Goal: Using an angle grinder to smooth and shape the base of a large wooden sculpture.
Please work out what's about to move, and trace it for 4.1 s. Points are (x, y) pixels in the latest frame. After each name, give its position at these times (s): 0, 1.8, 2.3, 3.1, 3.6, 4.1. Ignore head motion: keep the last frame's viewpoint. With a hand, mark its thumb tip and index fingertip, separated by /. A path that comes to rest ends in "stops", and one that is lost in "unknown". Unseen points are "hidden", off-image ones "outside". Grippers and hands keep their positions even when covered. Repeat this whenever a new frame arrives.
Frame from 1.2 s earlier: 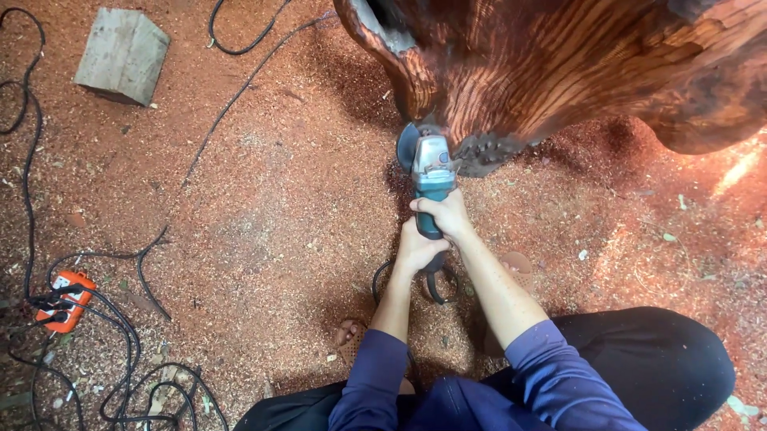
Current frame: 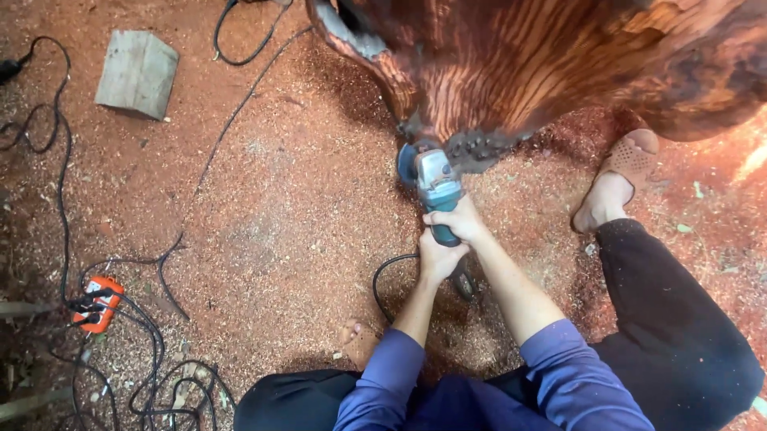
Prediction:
teal and silver angle grinder: (441, 198) (438, 216) (477, 214) (511, 214) (474, 219) (510, 198)
right hand: (419, 218)/(431, 199) (419, 225)/(420, 203) (474, 226)/(470, 194) (512, 226)/(501, 193) (467, 235)/(466, 199) (471, 227)/(491, 201)

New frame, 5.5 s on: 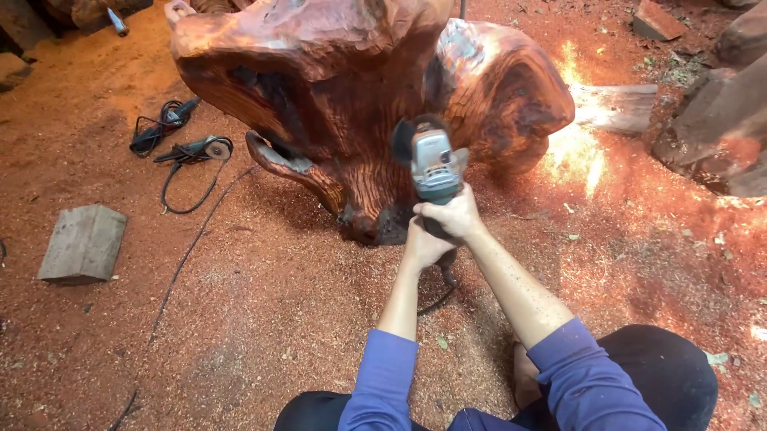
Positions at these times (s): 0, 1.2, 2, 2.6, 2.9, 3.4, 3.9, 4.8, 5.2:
teal and silver angle grinder: (436, 186) (422, 200) (457, 176) (475, 147) (465, 152) (477, 140) (499, 122) (462, 164) (491, 147)
left hand: (472, 240)/(453, 215) (450, 246)/(436, 225) (481, 227)/(466, 204) (496, 205)/(467, 184) (492, 210)/(470, 190) (500, 208)/(480, 186) (513, 196)/(492, 175) (487, 211)/(451, 186) (510, 200)/(472, 179)
right hand: (413, 211)/(424, 191) (398, 225)/(411, 206) (434, 206)/(443, 188) (457, 176)/(462, 155) (455, 181)/(462, 158) (466, 162)/(473, 142) (487, 140)/(494, 122) (456, 186)/(454, 158) (478, 166)/(472, 143)

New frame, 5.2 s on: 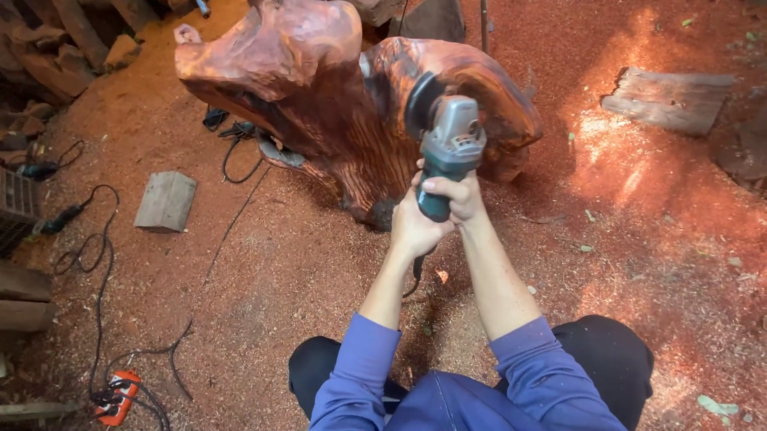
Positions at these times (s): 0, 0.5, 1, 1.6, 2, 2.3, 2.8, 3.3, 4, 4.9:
teal and silver angle grinder: (446, 162) (416, 183) (421, 172) (441, 158) (431, 168) (451, 159) (426, 183) (464, 158) (442, 167) (454, 172)
left hand: (461, 219)/(436, 190) (437, 235)/(426, 209) (450, 233)/(433, 208) (465, 226)/(448, 200) (457, 220)/(432, 191) (466, 216)/(441, 189) (448, 228)/(419, 197) (472, 217)/(443, 187) (459, 221)/(427, 194) (460, 227)/(430, 202)
right hand: (421, 184)/(422, 159) (392, 213)/(403, 195) (389, 199)/(403, 182) (413, 187)/(426, 161) (407, 203)/(417, 173) (422, 187)/(429, 162) (405, 213)/(407, 180) (437, 186)/(440, 154) (428, 193)/(419, 165) (436, 200)/(431, 168)

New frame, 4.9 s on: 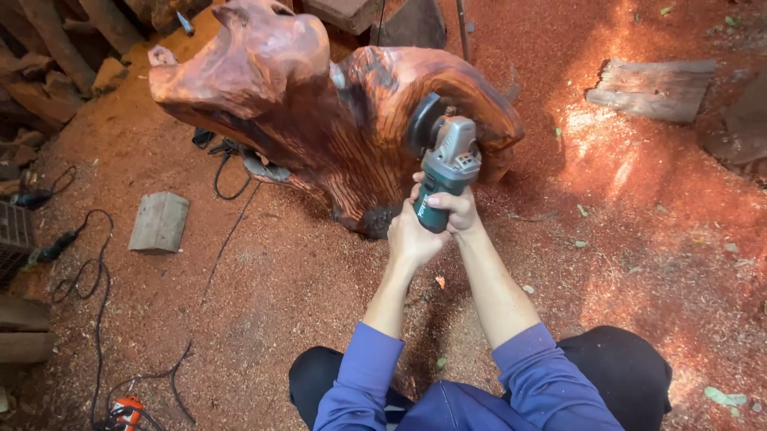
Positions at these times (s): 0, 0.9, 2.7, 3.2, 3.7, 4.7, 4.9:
teal and silver angle grinder: (445, 174) (495, 166) hidden hidden (503, 177) (382, 233) (385, 224)
left hand: (452, 230)/(423, 204) (479, 239)/(457, 200) unknown
right hand: (428, 203)/(422, 170) (471, 191)/(469, 160) unknown

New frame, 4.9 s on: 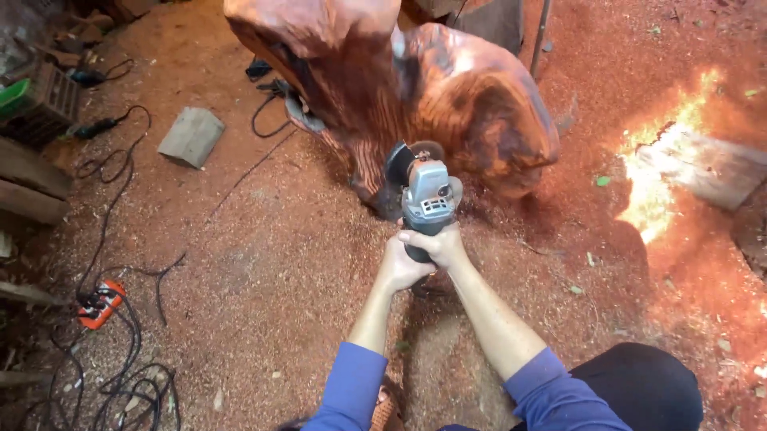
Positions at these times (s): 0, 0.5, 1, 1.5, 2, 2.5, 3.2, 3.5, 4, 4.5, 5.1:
teal and silver angle grinder: (428, 213) (437, 187) (432, 193) (444, 190) (437, 195) (445, 195) (441, 185) (440, 182) (445, 177) (473, 170) (471, 168)
left hand: (437, 266)/(429, 240) (448, 241)/(436, 210) (446, 242)/(436, 213) (450, 244)/(438, 216) (441, 249)/(422, 210) (448, 246)/(432, 220) (450, 239)/(439, 215) (454, 233)/(437, 208) (454, 226)/(438, 202) (473, 220)/(453, 196) (470, 216)/(452, 188)
right hand: (394, 240)/(408, 220) (399, 216)/(414, 196) (399, 219)/(412, 199) (403, 214)/(417, 197) (403, 223)/(415, 203) (417, 220)/(434, 203) (418, 212)/(434, 189) (416, 210)/(431, 184) (423, 203)/(432, 177) (445, 193)/(453, 162) (440, 194)/(450, 163)

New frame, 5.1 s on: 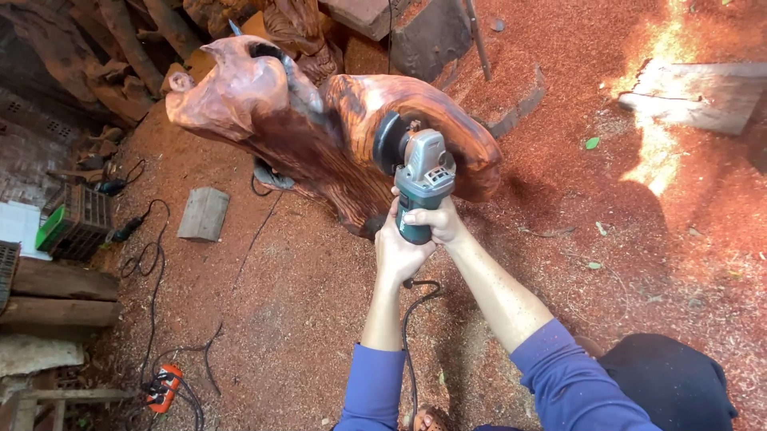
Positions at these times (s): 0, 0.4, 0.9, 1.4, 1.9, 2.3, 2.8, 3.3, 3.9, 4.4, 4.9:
left hand: (435, 233)/(415, 209) (435, 238)/(418, 218) (439, 241)/(416, 220) (435, 246)/(415, 225) (439, 235)/(416, 210) (436, 235)/(417, 209) (438, 239)/(418, 215) (444, 247)/(421, 220) (449, 245)/(426, 223) (450, 246)/(424, 222) (449, 250)/(432, 229)
right hand: (395, 223)/(398, 190) (391, 221)/(393, 198) (403, 232)/(392, 199) (401, 232)/(387, 199) (406, 220)/(396, 189) (403, 216)/(394, 188) (408, 216)/(399, 187) (412, 229)/(399, 199) (420, 221)/(407, 194) (412, 228)/(398, 202) (409, 226)/(411, 203)

